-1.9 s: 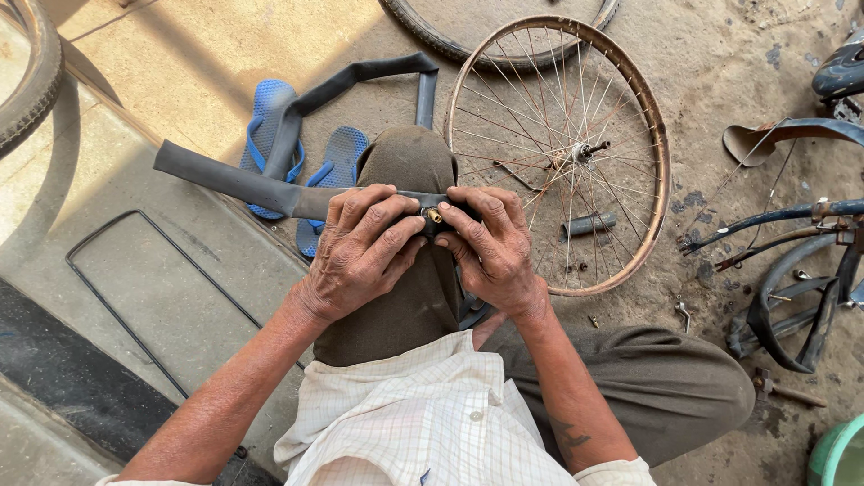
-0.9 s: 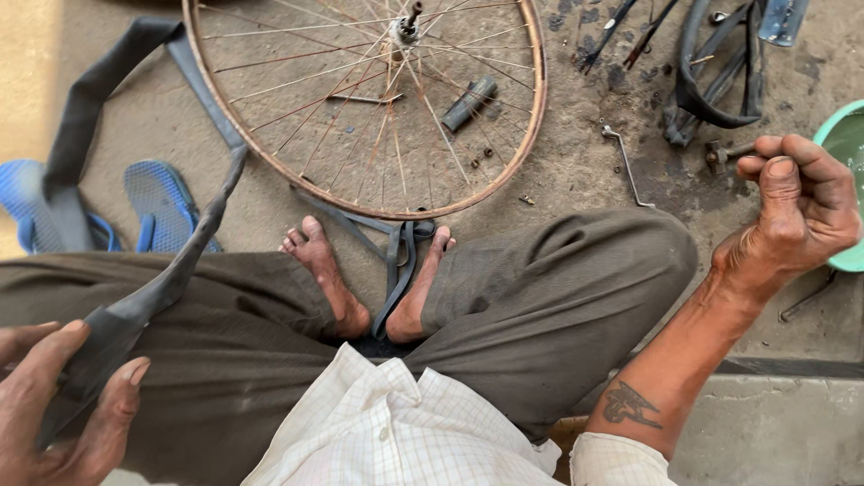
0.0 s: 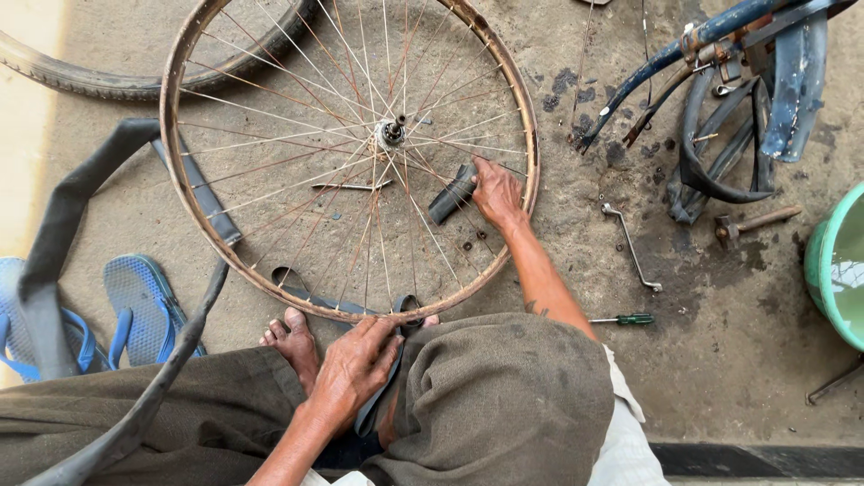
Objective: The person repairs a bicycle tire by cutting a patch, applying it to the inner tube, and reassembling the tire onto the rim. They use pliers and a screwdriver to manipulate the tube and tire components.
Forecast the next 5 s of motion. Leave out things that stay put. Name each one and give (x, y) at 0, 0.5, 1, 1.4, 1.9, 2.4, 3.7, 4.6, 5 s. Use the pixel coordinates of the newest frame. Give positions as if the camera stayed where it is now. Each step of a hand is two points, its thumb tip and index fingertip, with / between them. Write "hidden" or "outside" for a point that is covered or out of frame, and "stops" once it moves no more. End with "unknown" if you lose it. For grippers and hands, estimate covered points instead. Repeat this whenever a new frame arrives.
dusty grey rubber scrap: (452, 194) (473, 194) (466, 184) (461, 190) (542, 138) (440, 235) (258, 193) (338, 222) (360, 220)
metal scissors: hidden hidden hidden hidden hidden hidden (511, 380) (626, 390) (725, 399)
left hand: (396, 344)/(398, 319) (407, 253)/(408, 231) (372, 290)/(372, 268) (396, 294)/(398, 274) (410, 236)/(407, 208) (359, 191)/(405, 186) (247, 181)/(239, 162) (354, 205)/(363, 189) (364, 204)/(376, 191)
right hand: (481, 178)/(474, 153) (512, 162)/(506, 152) (507, 190)/(493, 161) (495, 176)/(478, 164) (557, 170)/(565, 165) (476, 258)/(485, 235) (520, 405)/(533, 391) (526, 390)/(531, 388) (696, 403)/(692, 394)

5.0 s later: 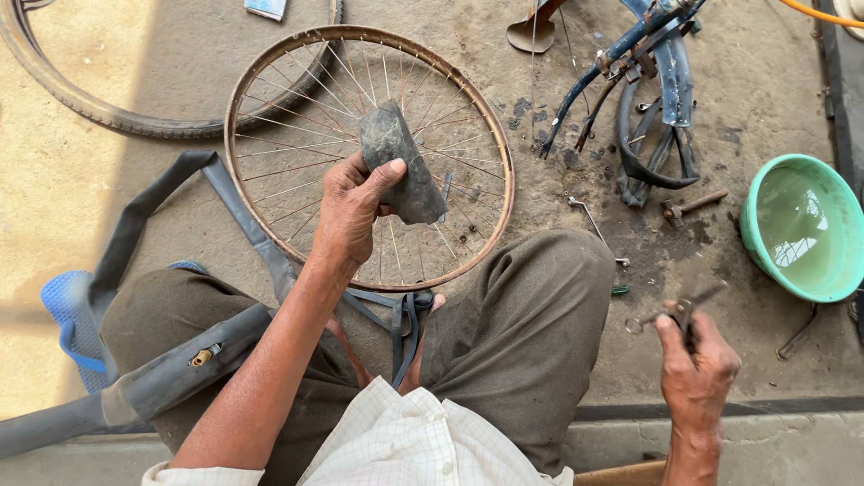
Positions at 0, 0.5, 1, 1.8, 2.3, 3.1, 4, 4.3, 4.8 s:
dusty grey rubber scrap: (401, 165) (405, 173) (411, 170) (410, 152) (423, 172) (428, 174) (428, 183) (429, 184) (434, 198)
metal scissors: (679, 311) (561, 320) (561, 323) (457, 307) (452, 272) (459, 265) stops
left hand: (398, 165)/(402, 163) (400, 166)/(402, 152) (409, 167)/(408, 149) (416, 154)/(414, 149) (431, 174)/(428, 170) (436, 174)/(433, 172) (436, 182)/(433, 179) (434, 180)/(431, 180) (441, 196)/(440, 193)
right hand: (658, 318)/(656, 315) (594, 334)/(591, 307) (601, 340)/(592, 313) (454, 365)/(434, 329) (455, 325)/(432, 291) (466, 323)/(437, 290) (458, 324)/(434, 294) (460, 325)/(441, 296) (456, 318)/(441, 289)

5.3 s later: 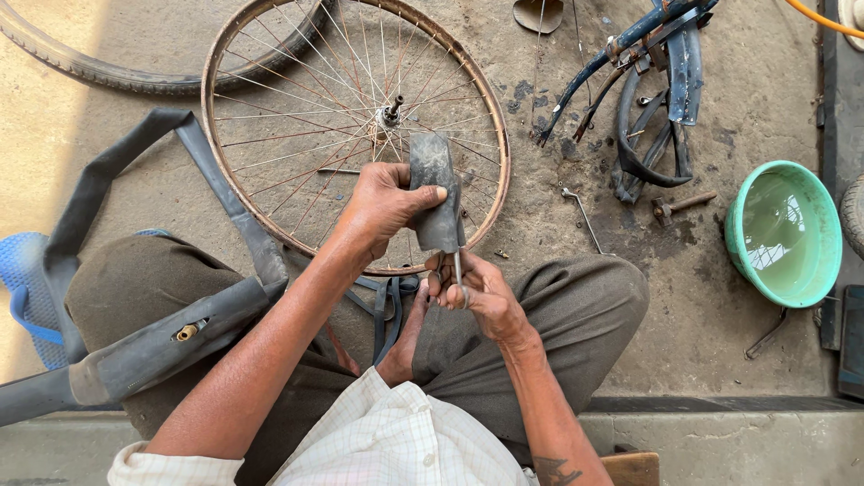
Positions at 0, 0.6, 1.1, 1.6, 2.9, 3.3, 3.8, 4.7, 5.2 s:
dusty grey rubber scrap: (436, 192) (421, 189) (422, 197) (436, 211) (445, 199) (451, 204) (459, 217) (453, 226) (459, 221)
metal scissors: (455, 251) (444, 240) (441, 235) (456, 229) (484, 199) (510, 187) (516, 181) (520, 192) (516, 180)
left hand: (440, 188)/(438, 187) (432, 173)/(425, 173) (432, 179)/(427, 179) (446, 183)/(444, 188) (449, 191)/(447, 186) (456, 201)/(453, 190) (457, 203)/(458, 204) (447, 216)/(458, 210) (458, 203)/(463, 198)
right hand: (444, 296)/(431, 267) (435, 286)/(427, 265) (425, 282)/(421, 265) (442, 273)/(433, 248) (450, 212)/(473, 187) (458, 213)/(478, 191) (468, 214)/(484, 193) (467, 224)/(478, 202) (470, 219)/(487, 194)

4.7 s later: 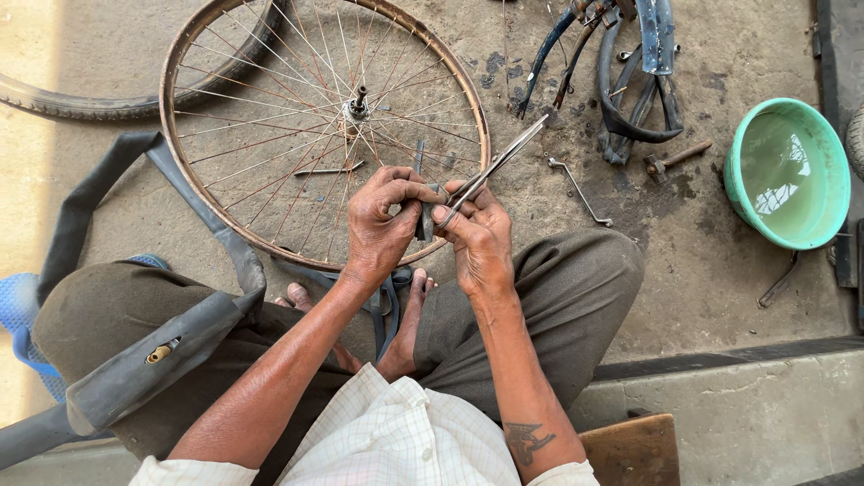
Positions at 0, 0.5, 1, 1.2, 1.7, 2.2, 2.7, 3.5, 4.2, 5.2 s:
dusty grey rubber scrap: (428, 213) (433, 207) (413, 199) (414, 201) (415, 208) (415, 208) (417, 217) (406, 192) (422, 201) (194, 231)
metal scissors: (491, 169) (485, 157) (462, 211) (438, 211) (439, 212) (439, 212) (441, 219) (694, 204) hidden hidden
dark rubber patch with a slit: (154, 359) (154, 359) (154, 359) (154, 359) (154, 359) (154, 359) (154, 359) (154, 359) (154, 359) (177, 337)
left hand: (421, 204)/(430, 197) (428, 189)/(435, 183) (413, 181)/(419, 176) (416, 183)/(420, 178) (421, 191)/(424, 188) (419, 189)/(423, 189) (428, 203)/(431, 206) (363, 171)/(414, 154) (407, 231)/(416, 138) (77, 383)/(93, 396)
right hand: (442, 210)/(451, 185) (444, 204)/(457, 176) (443, 258)/(458, 208) (437, 285)/(454, 224) (440, 288)/(453, 232) (441, 275)/(450, 233) (441, 283)/(458, 233) (643, 239)/(665, 226) (556, 260)/(569, 246) (224, 221)/(219, 206)

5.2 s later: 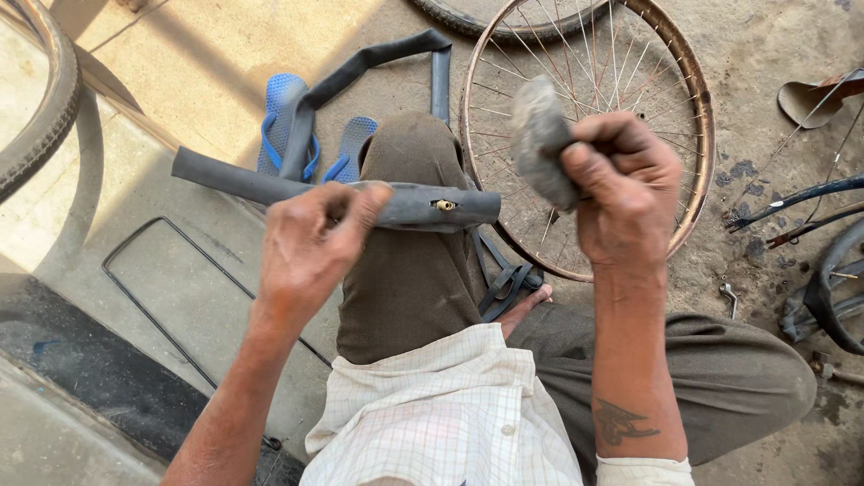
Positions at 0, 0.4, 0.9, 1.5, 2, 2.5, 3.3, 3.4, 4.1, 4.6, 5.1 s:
long grey inner tube: (324, 197) (324, 197) (324, 197) (297, 206) (315, 202) (338, 197) (353, 193) (351, 194) (327, 195) (323, 190) (330, 193)
dusty grey rubber scrap: (543, 143) (585, 173) (442, 208) (433, 205) (444, 202) (454, 209) (463, 209) (462, 212) (447, 208) (447, 214) (455, 203)
dark rubber patch with a slit: (435, 205) (455, 334) (441, 353) stops
left hand: (377, 188)/(371, 203) (456, 335)/(448, 315) (416, 215)/(409, 175) (424, 207)/(394, 167) (415, 215)/(423, 195) (431, 222)/(440, 194) (452, 213)/(447, 197) (452, 215)/(447, 199) (436, 214)/(441, 179) (443, 208)/(447, 180) (447, 191)/(438, 188)
right hand: (573, 152)/(579, 138) (595, 188)/(608, 157) (473, 206)/(471, 176) (458, 200)/(459, 165) (454, 196)/(460, 168) (460, 204)/(464, 170) (471, 205)/(478, 182) (474, 205)/(482, 193) (461, 226)/(454, 198) (452, 229)/(452, 215) (463, 236)/(447, 218)

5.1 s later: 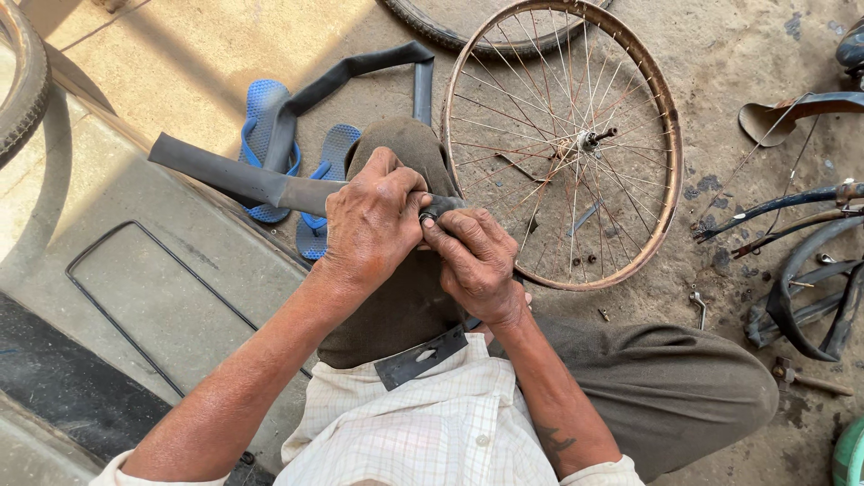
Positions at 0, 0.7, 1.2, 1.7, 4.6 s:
long grey inner tube: (311, 196) (318, 197) (301, 218) (312, 193) hidden
dusty grey rubber scrap: (435, 211) (409, 203) (419, 190) (396, 199) hidden
left hand: (427, 198)/(419, 195) (425, 243)/(428, 210) (409, 226)/(425, 194) (383, 248)/(405, 217) outside
right hand: (443, 243)/(427, 224) (435, 205)/(431, 190) (430, 176)/(424, 170) (423, 210)/(423, 185) unknown

